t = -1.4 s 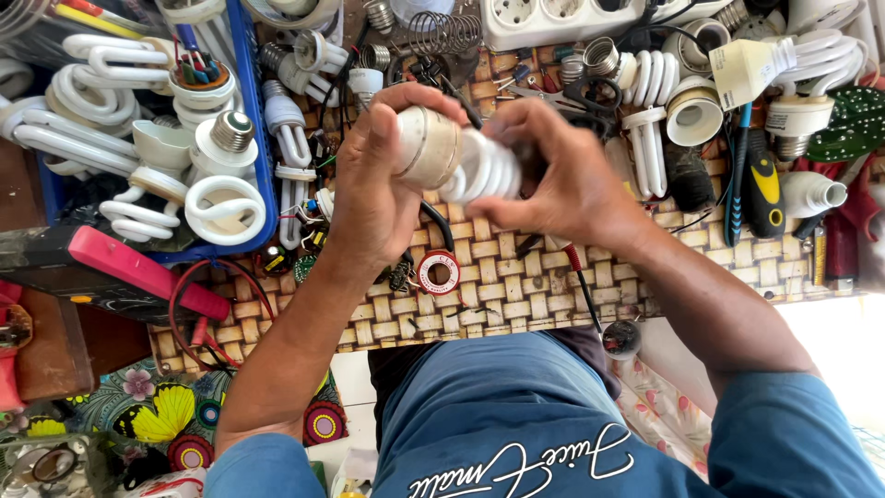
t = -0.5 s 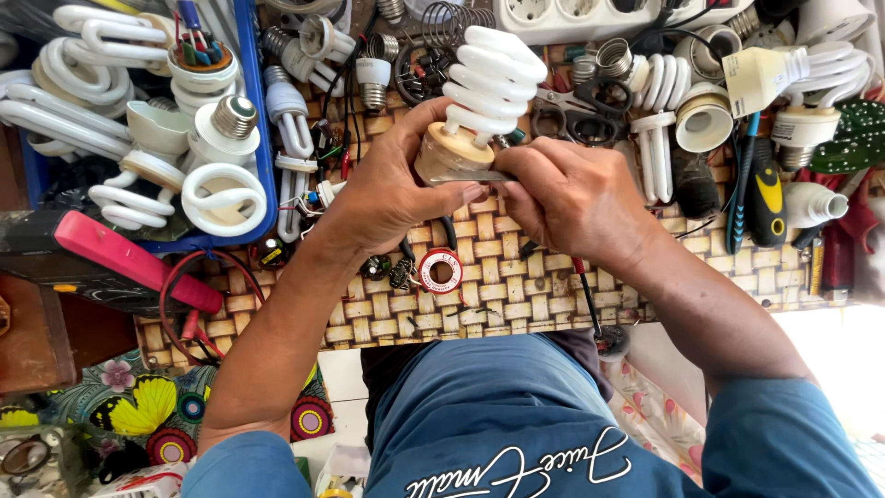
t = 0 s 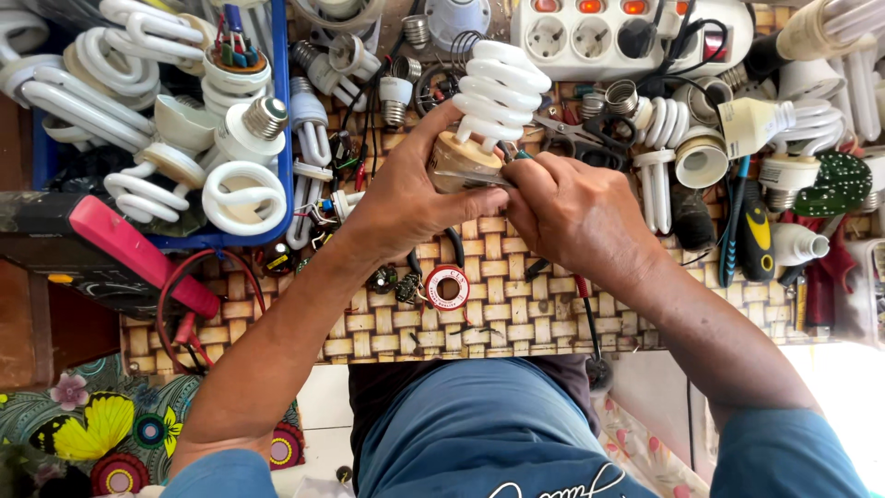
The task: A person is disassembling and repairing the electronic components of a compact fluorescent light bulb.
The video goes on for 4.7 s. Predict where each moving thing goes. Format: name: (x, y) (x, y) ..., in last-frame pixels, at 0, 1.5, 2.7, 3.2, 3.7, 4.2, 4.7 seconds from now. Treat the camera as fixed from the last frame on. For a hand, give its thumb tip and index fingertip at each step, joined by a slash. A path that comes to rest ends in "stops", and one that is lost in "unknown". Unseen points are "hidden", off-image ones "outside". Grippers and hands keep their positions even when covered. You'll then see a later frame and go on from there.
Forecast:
white spiral fluorescent bulb with circuit board: (496, 100) (486, 115) (486, 126) (492, 115) (489, 120) (497, 131) (497, 142)
beige plastic bulb base housing: (465, 163) (463, 179) (466, 189) (471, 184) (469, 183) (475, 189) (470, 197)
small knife with wooden handle: (494, 181) (515, 184) (504, 199) (517, 188) (518, 193) (518, 201) (502, 216)
left hand: (507, 199)/(492, 112) (507, 204)/(493, 131) (517, 195)/(463, 116) (509, 200)/(465, 104) (510, 211)/(488, 138) (520, 217)/(496, 130) (524, 213)/(489, 143)
right hand: (502, 189)/(513, 179) (519, 193)/(517, 172) (513, 207)/(518, 207) (520, 198)/(525, 190) (520, 196)/(518, 190) (513, 214)/(528, 204) (514, 217)/(525, 219)

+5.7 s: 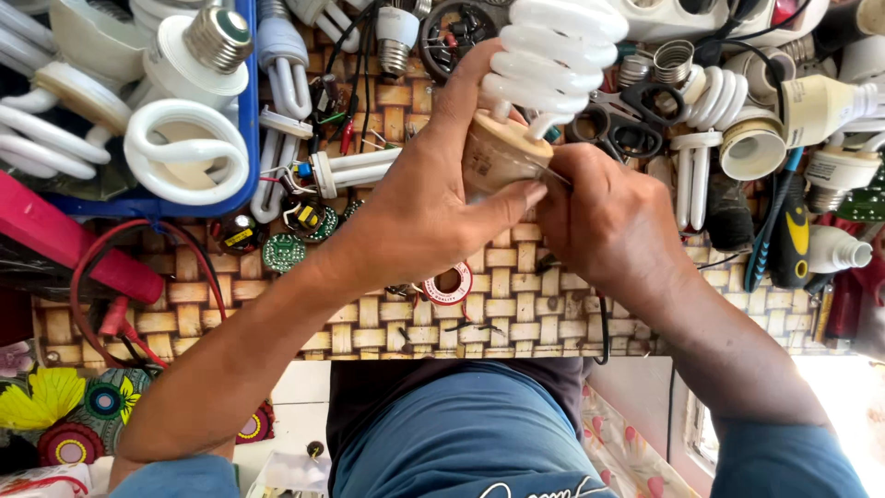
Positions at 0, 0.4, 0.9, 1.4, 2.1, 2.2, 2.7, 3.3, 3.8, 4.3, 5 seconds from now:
white spiral fluorescent bulb with circuit board: (548, 66) (532, 76) (545, 98) (531, 98) (536, 84) (540, 85) (542, 103) (544, 107) (525, 92) (542, 69) (552, 99)
beige plastic bulb base housing: (503, 156) (491, 165) (499, 178) (497, 183) (497, 173) (497, 173) (498, 180) (497, 184) (495, 179) (504, 159) (502, 173)
small knife with wooden handle: (555, 174) (545, 184) (527, 201) (526, 201) (550, 186) (550, 191) (525, 202) (527, 204) (528, 189) (552, 174) (541, 192)
left hand: (549, 194)/(511, 51) (541, 209)/(520, 99) (572, 221)/(533, 104) (567, 200)/(508, 98) (545, 209)/(534, 99) (543, 211)/(529, 90) (571, 209)/(513, 88) (563, 204)/(505, 86) (566, 198)/(487, 83) (549, 198)/(515, 65) (551, 210)/(511, 76)
right hand: (546, 187)/(555, 170) (545, 189)/(549, 179) (551, 210)/(550, 198) (540, 210)/(540, 198) (546, 188)/(551, 173) (545, 192)/(549, 183) (543, 206)/(545, 202) (536, 206)/(539, 199) (536, 211)/(538, 206) (552, 181)/(557, 173) (541, 204)/(547, 195)

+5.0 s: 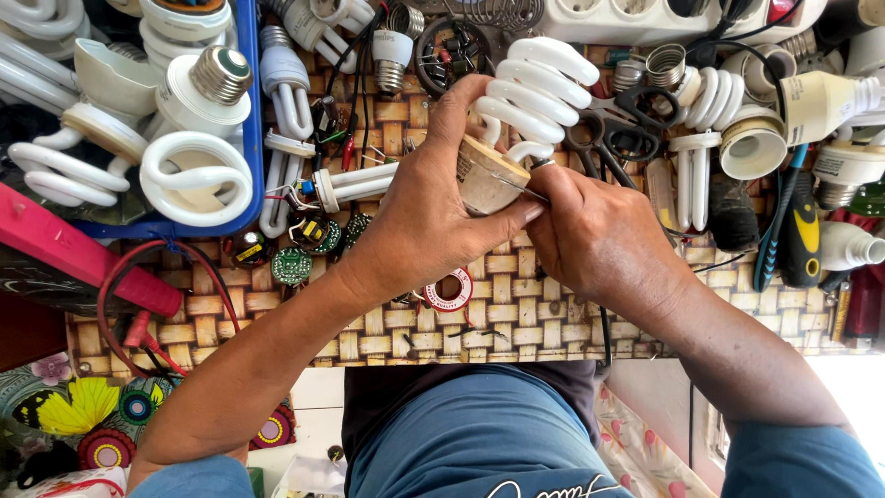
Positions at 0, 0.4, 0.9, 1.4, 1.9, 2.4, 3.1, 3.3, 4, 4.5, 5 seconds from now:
white spiral fluorescent bulb with circuit board: (532, 104) (533, 114) (526, 109) (545, 81) (530, 76) (539, 96) (519, 82) (544, 91) (534, 88) (596, 146) (618, 116)
beige plastic bulb base housing: (488, 178) (491, 186) (493, 187) (504, 160) (473, 156) (481, 167) (481, 171) (486, 170) (463, 154) (508, 189) (529, 143)
small knife with wooden handle: (532, 194) (519, 195) (518, 194) (536, 177) (524, 170) (520, 168) (515, 165) (517, 174) hidden hidden hidden
left hand: (538, 212)/(491, 83) (548, 208)/(489, 87) (552, 212)/(473, 85) (532, 183)/(483, 58) (533, 189)/(486, 80) (542, 199)/(489, 75) (544, 201)/(455, 77) (551, 209)/(482, 77) (517, 165)/(483, 80) (567, 244)/(542, 116) (466, 184)/(536, 79)
right hand: (533, 206)/(538, 196) (526, 205)/(544, 204) (528, 205)/(531, 195) (538, 188)/(551, 191) (537, 190)/(534, 179) (533, 191)/(539, 185) (520, 203)/(524, 200) (524, 206)/(533, 208) (644, 142)/(676, 82) (597, 177)/(593, 82) (664, 95)/(608, 45)

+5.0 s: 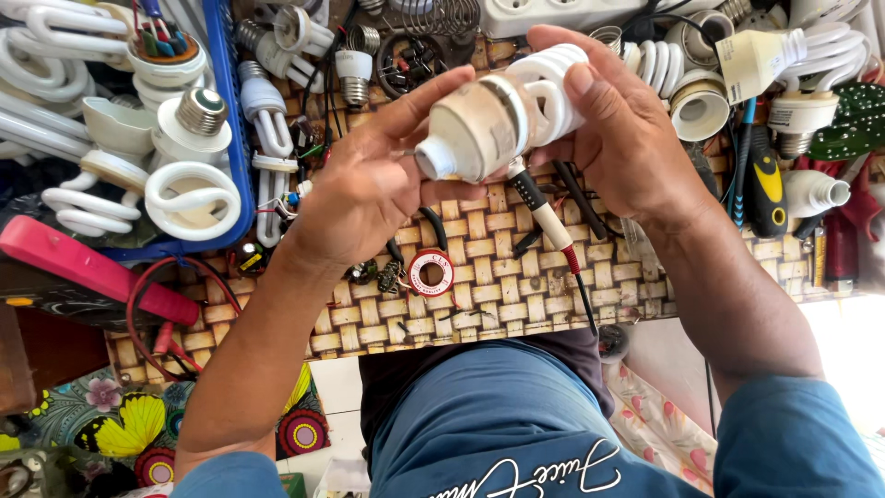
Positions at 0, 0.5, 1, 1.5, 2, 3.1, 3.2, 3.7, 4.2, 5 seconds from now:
white spiral fluorescent bulb with circuit board: (539, 100) (520, 144) (452, 172) (447, 165) (456, 168) (450, 171) (449, 170) (453, 176) (459, 183) (459, 165)
beige plastic bulb base housing: (467, 133) (460, 136) (486, 168) (503, 156) (520, 153) (523, 147) (521, 147) (505, 136) (531, 92) (644, 21)
left hand: (402, 173)/(467, 77) (494, 195)/(455, 85) (509, 209)/(460, 124) (496, 181)/(464, 115) (506, 211)/(467, 117) (515, 204)/(459, 122) (510, 203)/(457, 124) (517, 213)/(466, 130) (512, 187)/(463, 138) (511, 210)/(468, 124)
right hand: (574, 76)/(533, 37) (541, 98)/(475, 126) (514, 205)/(521, 145) (541, 162)/(536, 152) (479, 213)/(516, 90) (522, 209)/(523, 102) (526, 206)/(526, 101) (528, 187)/(519, 96) (565, 135)/(553, 60) (597, 59)/(674, 4)

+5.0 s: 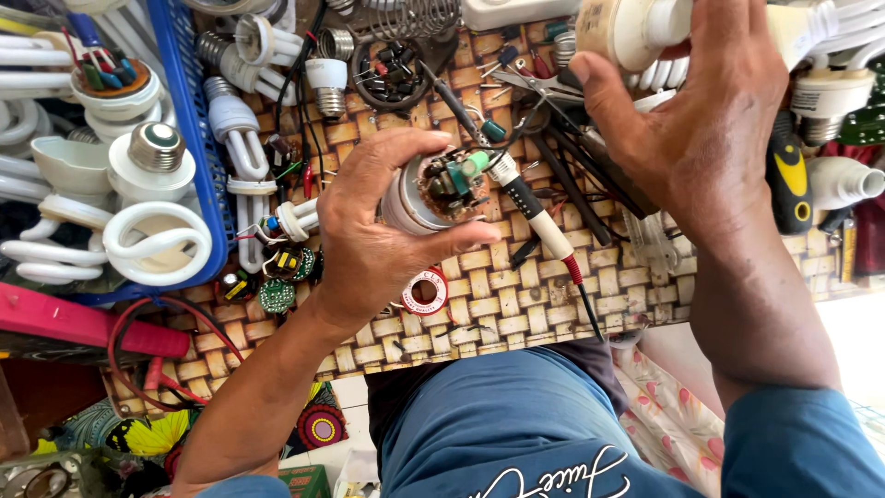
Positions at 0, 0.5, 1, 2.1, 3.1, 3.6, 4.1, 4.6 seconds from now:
white spiral fluorescent bulb with circuit board: (433, 192) (447, 212) (456, 201) (382, 155) (363, 162) (378, 194) (346, 199) (322, 203)
beige plastic bulb base housing: (629, 28) (577, 42) (531, 45) stops
black-handled needle-nose pliers: hidden hidden hidden (405, 235) (376, 250) (403, 272) (434, 232) (438, 209)
red and white solder spool: (423, 292) (423, 292) (423, 292) (423, 292) (423, 292) (423, 292) (442, 301) (438, 263)
left hand: (494, 236)/(440, 147) (494, 239)/(446, 169) (503, 225)/(452, 160) (448, 187)/(377, 115) (410, 203)/(365, 103) (347, 233)/(380, 117) (273, 167)/(389, 140) (267, 184)/(367, 135)
right hand: (585, 54)/outside (550, 75)/outside (535, 87)/(581, 27) (532, 116)/(551, 118) (419, 248)/(405, 231) (433, 246)/(437, 225) (462, 241)/(443, 214) (444, 211)/(462, 223)

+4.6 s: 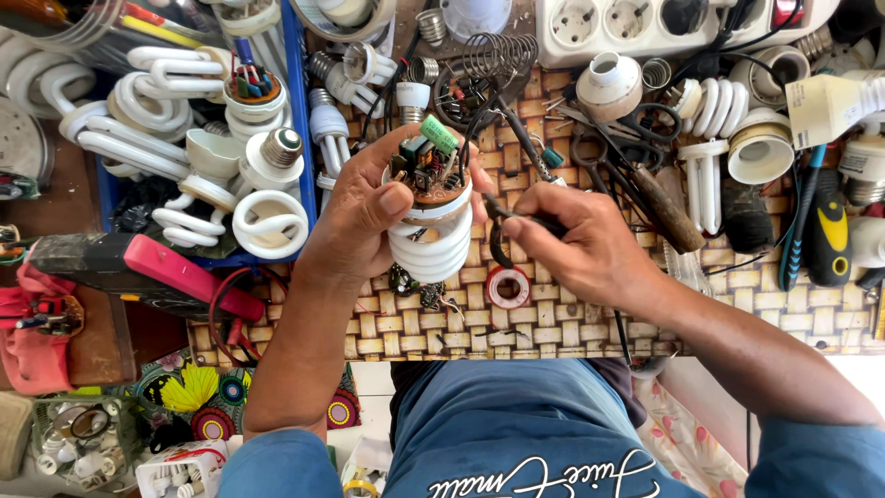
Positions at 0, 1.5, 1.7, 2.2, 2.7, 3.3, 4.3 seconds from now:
white spiral fluorescent bulb with circuit board: (430, 210) (450, 189) (445, 176) (438, 177) (456, 249) (490, 286) (495, 194)
black-handled needle-nose pliers: (512, 224) (614, 274) (584, 171) (522, 227) (560, 145) (618, 103) (632, 138)
left hand: (405, 194)/(466, 159) (475, 206)/(471, 144) (481, 206)/(462, 138) (488, 193)/(444, 133) (487, 289)/(500, 223) (509, 325)/(515, 280) (539, 214)/(499, 149)
right hand: (508, 225)/(522, 237) (606, 296)/(624, 288) (593, 218)/(580, 212) (516, 251)/(525, 229) (581, 169)/(573, 172) (633, 123)/(623, 122) (617, 149)/(649, 165)

